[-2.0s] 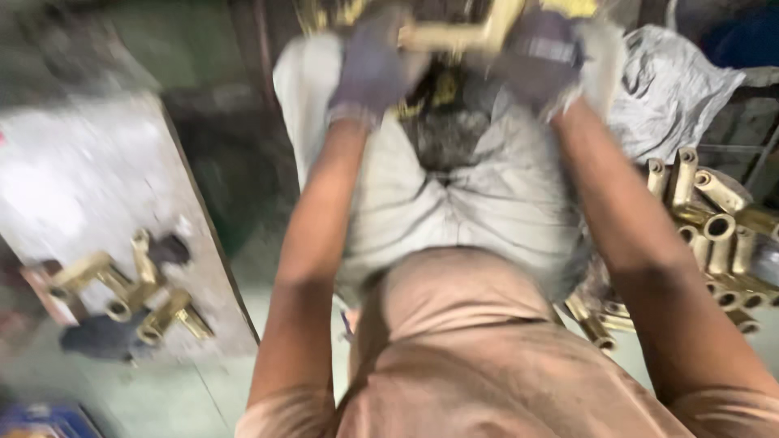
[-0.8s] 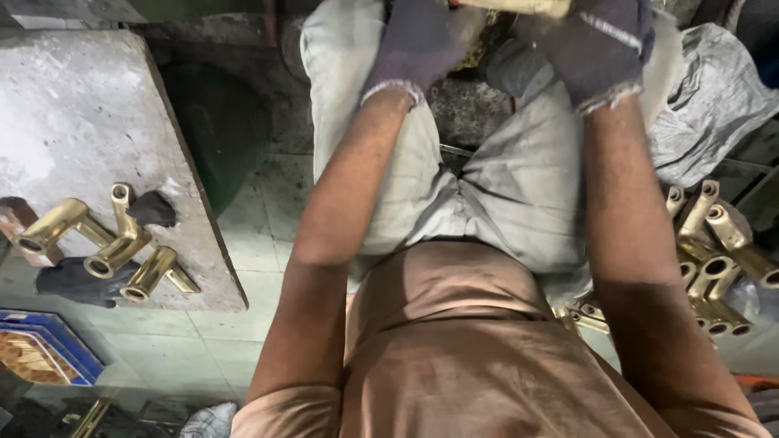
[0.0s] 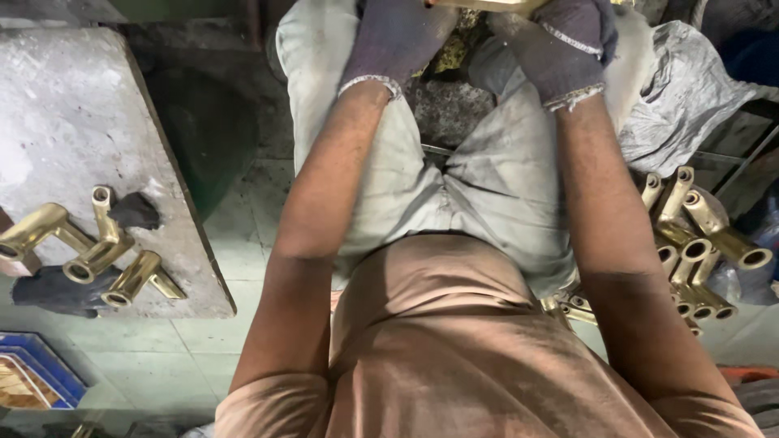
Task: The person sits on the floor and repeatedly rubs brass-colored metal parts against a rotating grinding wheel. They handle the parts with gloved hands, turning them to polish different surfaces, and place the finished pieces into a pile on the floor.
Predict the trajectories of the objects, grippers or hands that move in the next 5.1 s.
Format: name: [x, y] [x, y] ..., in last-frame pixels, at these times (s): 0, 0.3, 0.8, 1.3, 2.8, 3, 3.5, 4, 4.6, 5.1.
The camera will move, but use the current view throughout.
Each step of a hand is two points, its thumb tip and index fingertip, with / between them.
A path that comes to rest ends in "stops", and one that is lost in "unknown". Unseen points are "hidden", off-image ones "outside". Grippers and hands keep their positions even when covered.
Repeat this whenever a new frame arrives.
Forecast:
brass faucet body: [493, 4] [532, 2] [506, 10] [508, 98] [490, 27] [490, 26] [492, 24] [489, 24] [528, 136] [563, 47]
left hand: [451, 0]/outside [479, 19]/[476, 8] [474, 10]/[456, 11] [463, 163]/[448, 141] [439, 36]/[437, 11] [441, 11]/[425, 1] unknown
right hand: [498, 26]/[513, 6] [524, 44]/[576, 3] [535, 24]/[553, 14] [493, 125]/[490, 85] [511, 63]/[510, 61] [517, 30]/[517, 34] [521, 49]/[523, 10] [520, 58]/[522, 33] [509, 151]/[525, 97] [540, 53]/[544, 46]

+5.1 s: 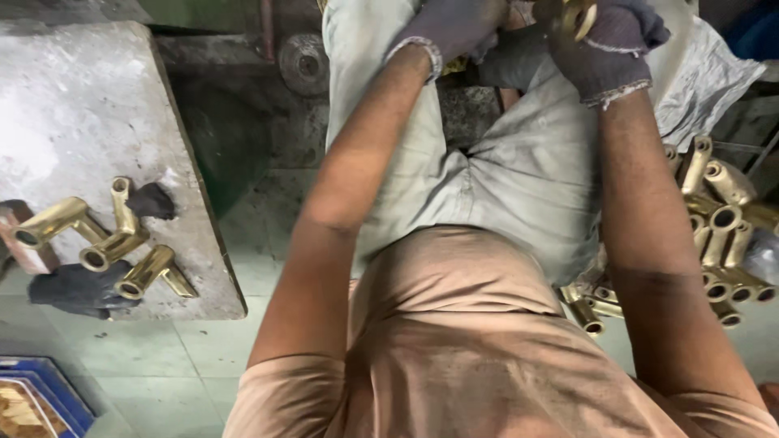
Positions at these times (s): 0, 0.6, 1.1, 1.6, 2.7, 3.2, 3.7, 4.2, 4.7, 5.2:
brass faucet body: [577, 15] [530, 0] outside [543, 23] outside outside outside [527, 87] [532, 94] outside
left hand: [501, 12]/[489, 34] [516, 5]/[504, 17] outside/[507, 19] unknown
right hand: [553, 23]/[557, 16] [568, 18]/outside [579, 14]/outside [560, 14]/outside [538, 14]/outside outside [547, 11]/[553, 7] [510, 119]/[562, 65] [515, 114]/[561, 59] [533, 18]/[535, 7]

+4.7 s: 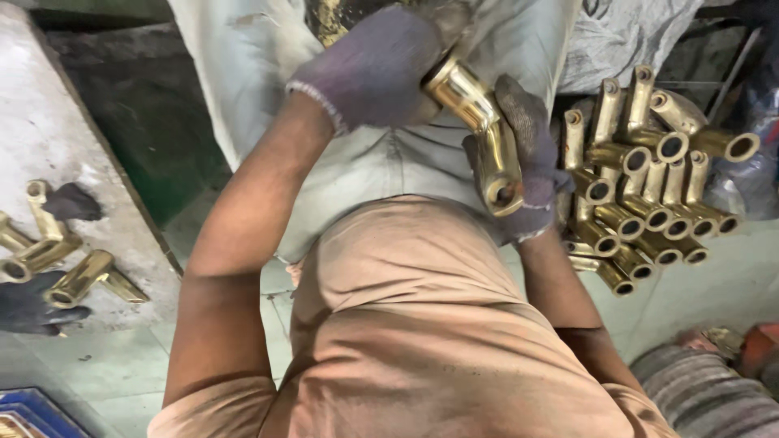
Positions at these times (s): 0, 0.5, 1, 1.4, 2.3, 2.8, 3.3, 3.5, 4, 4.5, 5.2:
brass faucet body: [481, 119] outside outside [474, 26] outside outside outside outside outside [489, 44] outside
left hand: [436, 92]/[430, 72] [401, 17]/outside outside [461, 52]/[436, 46] [430, 17]/outside [432, 7]/outside [408, 18]/[395, 15] [411, 13]/[402, 27] [433, 19]/[432, 31] [458, 54]/[458, 10] [432, 21]/outside
right hand: [468, 137]/[506, 85] [482, 17]/[483, 5] [454, 22]/[464, 2] [509, 48]/[511, 41] [458, 27]/[491, 24] [459, 17]/[476, 25] [464, 31]/outside [441, 30]/outside [486, 52]/[481, 22] outside outside

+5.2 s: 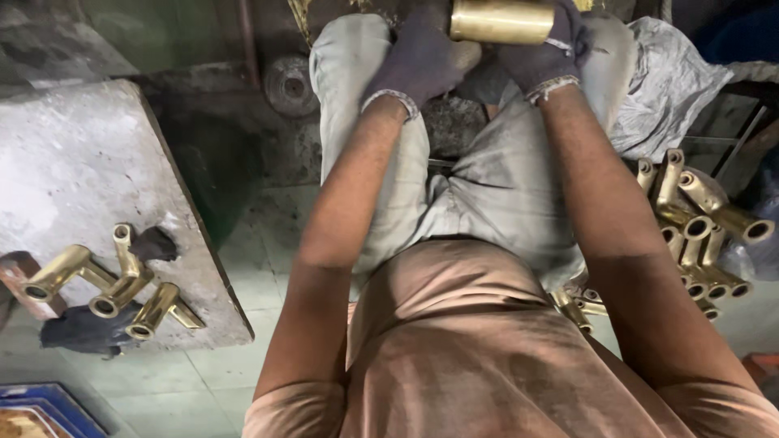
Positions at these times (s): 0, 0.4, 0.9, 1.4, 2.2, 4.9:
brass faucet body: [502, 21] [485, 28] [495, 24] [510, 30] [507, 41] [496, 72]
left hand: [471, 44]/[464, 18] [462, 44]/[454, 38] [459, 52]/[446, 32] [473, 59]/[464, 52] [462, 52]/[465, 71] unknown
right hand: [494, 33]/[501, 26] [492, 72]/[496, 58] [483, 65]/[487, 48] [500, 89]/[494, 92] [477, 92]/[471, 98] [467, 90]/[471, 65]

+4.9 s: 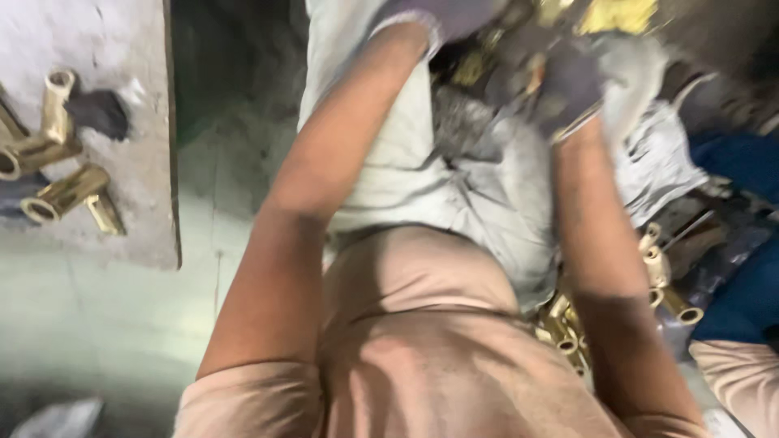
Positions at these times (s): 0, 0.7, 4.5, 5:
brass faucet body: [542, 43] [537, 125] [506, 57] [525, 62]
right hand: [507, 55]/[515, 28] [475, 147]/[497, 130] [517, 25]/[514, 43] [540, 31]/[536, 42]

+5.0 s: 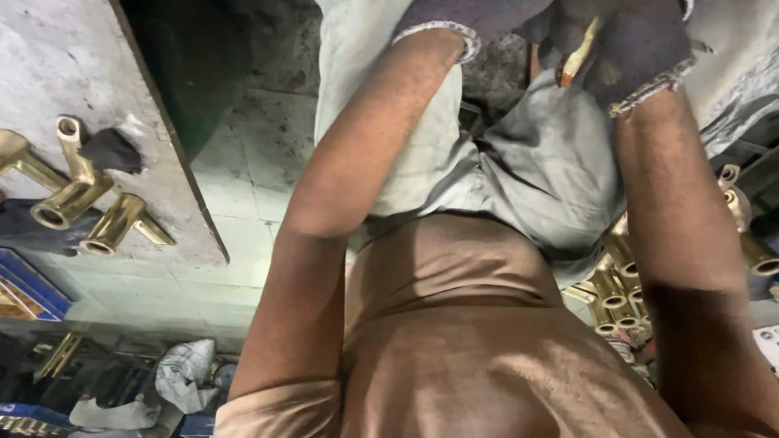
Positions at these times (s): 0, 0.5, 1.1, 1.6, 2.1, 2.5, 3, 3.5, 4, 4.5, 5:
brass faucet body: [581, 46] [575, 1] [581, 89] [536, 105] outside outside outside outside [559, 75] [546, 59] [551, 7]
right hand: [603, 5]/[596, 19] [574, 0]/[565, 5] [626, 127]/[663, 64] [547, 63]/[562, 14] outside outside outside unknown

